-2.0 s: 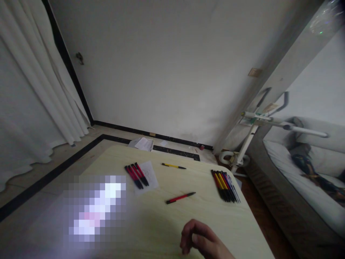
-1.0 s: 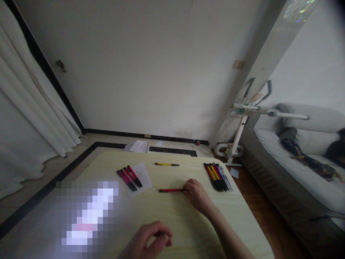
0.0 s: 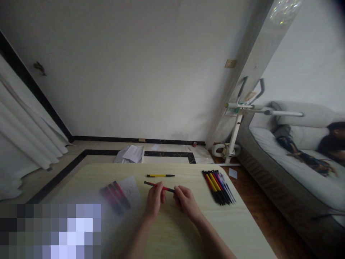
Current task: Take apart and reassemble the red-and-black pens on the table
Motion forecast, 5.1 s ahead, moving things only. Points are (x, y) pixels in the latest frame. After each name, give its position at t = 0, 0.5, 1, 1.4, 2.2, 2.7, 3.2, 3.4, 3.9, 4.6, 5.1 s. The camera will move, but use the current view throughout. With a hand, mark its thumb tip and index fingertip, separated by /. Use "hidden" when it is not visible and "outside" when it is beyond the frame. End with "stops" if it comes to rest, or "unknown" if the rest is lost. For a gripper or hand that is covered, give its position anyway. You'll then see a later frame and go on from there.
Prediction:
black pen grip section: (171, 190) (171, 192) (171, 192) (170, 192) (169, 192) (167, 193) (168, 194) (165, 195) (169, 193) (168, 203) (168, 202)
right hand: (177, 186)/(175, 199) (175, 189)/(175, 202) (176, 189)/(178, 204) (175, 190)/(171, 202) (172, 193)/(174, 204) (171, 196)/(171, 204) (170, 198)/(172, 204) (169, 196)/(170, 207) (176, 189)/(173, 206) (171, 201)/(175, 213) (170, 201)/(176, 211)

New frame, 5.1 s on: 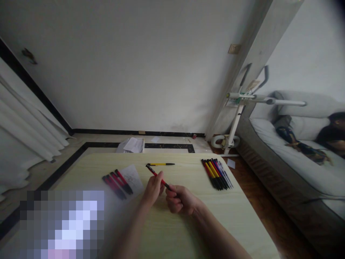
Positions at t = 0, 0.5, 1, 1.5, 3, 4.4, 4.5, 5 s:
red pen barrel with black clip: (155, 174) (154, 172) (153, 173) (153, 173) (161, 168) (156, 173) stops
black pen grip section: (168, 187) (164, 184) (165, 183) (165, 182) (173, 176) (170, 182) stops
left hand: (162, 172)/(161, 186) (162, 171)/(161, 187) (162, 172)/(160, 187) (161, 171)/(160, 187) (163, 182)/(163, 182) (161, 174)/(162, 189) stops
right hand: (170, 186)/(176, 195) (167, 185)/(169, 199) (166, 188)/(169, 192) (169, 183)/(170, 193) (177, 175)/(176, 186) (173, 181)/(175, 197) (172, 182)/(174, 197) (172, 181)/(173, 194)

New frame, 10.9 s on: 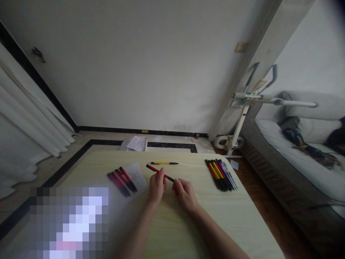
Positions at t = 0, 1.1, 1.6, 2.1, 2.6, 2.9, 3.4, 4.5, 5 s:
left hand: (164, 169)/(164, 183) (163, 169)/(169, 178) (163, 168)/(167, 168) (160, 168)/(164, 172) (163, 169)/(165, 171) (163, 169)/(166, 171) (164, 169)/(166, 172) (163, 168)/(165, 171) (162, 168)/(163, 170)
right hand: (177, 180)/(173, 191) (179, 178)/(177, 189) (177, 180)/(173, 186) (175, 182)/(170, 188) (176, 181)/(172, 185) (175, 182)/(173, 182) (176, 179)/(173, 188) (175, 181)/(174, 186) (174, 183)/(176, 183)

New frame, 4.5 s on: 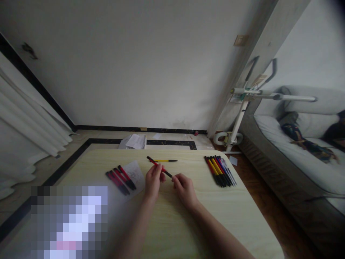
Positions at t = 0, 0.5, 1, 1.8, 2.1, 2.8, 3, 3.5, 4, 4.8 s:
red pen barrel with black clip: (156, 164) (154, 164) (148, 163) (142, 165) (139, 164) (143, 167) (145, 167) (146, 167) (149, 166) (152, 165)
black pen grip section: (169, 175) (169, 175) (170, 174) (172, 174) (175, 171) (183, 179) (183, 180) (183, 180) hidden hidden
thin ink refill: hidden hidden (160, 170) (159, 170) (158, 168) (161, 170) (162, 171) (163, 171) (166, 174) (167, 176)
left hand: (161, 166)/(163, 168) (160, 165)/(162, 167) (153, 163)/(155, 165) (146, 164)/(149, 165) (145, 163)/(148, 164) (147, 165)/(151, 167) (148, 165)/(151, 167) (148, 165)/(152, 167) (153, 165)/(156, 167) (157, 165)/(159, 166)
right hand: (174, 178)/(173, 183) (173, 180)/(174, 180) (174, 179)/(176, 178) (175, 178)/(177, 178) (179, 175)/(181, 175) (188, 182)/(189, 182) (187, 184)/(188, 183) (188, 184)/(188, 182) (174, 181)/(175, 176) (173, 181)/(172, 183)

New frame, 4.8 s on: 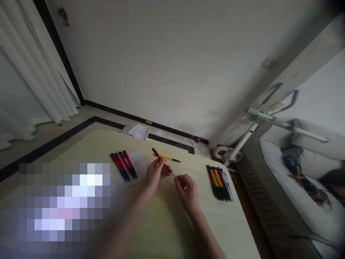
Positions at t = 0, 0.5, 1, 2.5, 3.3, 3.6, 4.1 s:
red pen barrel with black clip: (160, 158) (156, 156) (154, 157) (155, 158) (169, 167) (170, 167) (158, 165)
thin ink refill: (172, 173) (169, 171) (166, 169) (165, 172) (181, 175) (182, 177) (190, 172)
small metal pen spring: (175, 177) (176, 177) (185, 173) hidden hidden hidden hidden
left hand: (165, 160)/(166, 162) (161, 158)/(162, 158) (158, 157)/(160, 158) (156, 157)/(160, 161) (173, 168)/(174, 168) (175, 169)/(175, 170) (159, 158)/(161, 161)
right hand: (177, 180)/(175, 181) (179, 180)/(178, 183) (189, 177)/(186, 178) (180, 183)/(182, 180) (182, 181)/(184, 176) (184, 180)/(184, 180) (194, 175)/(194, 175)

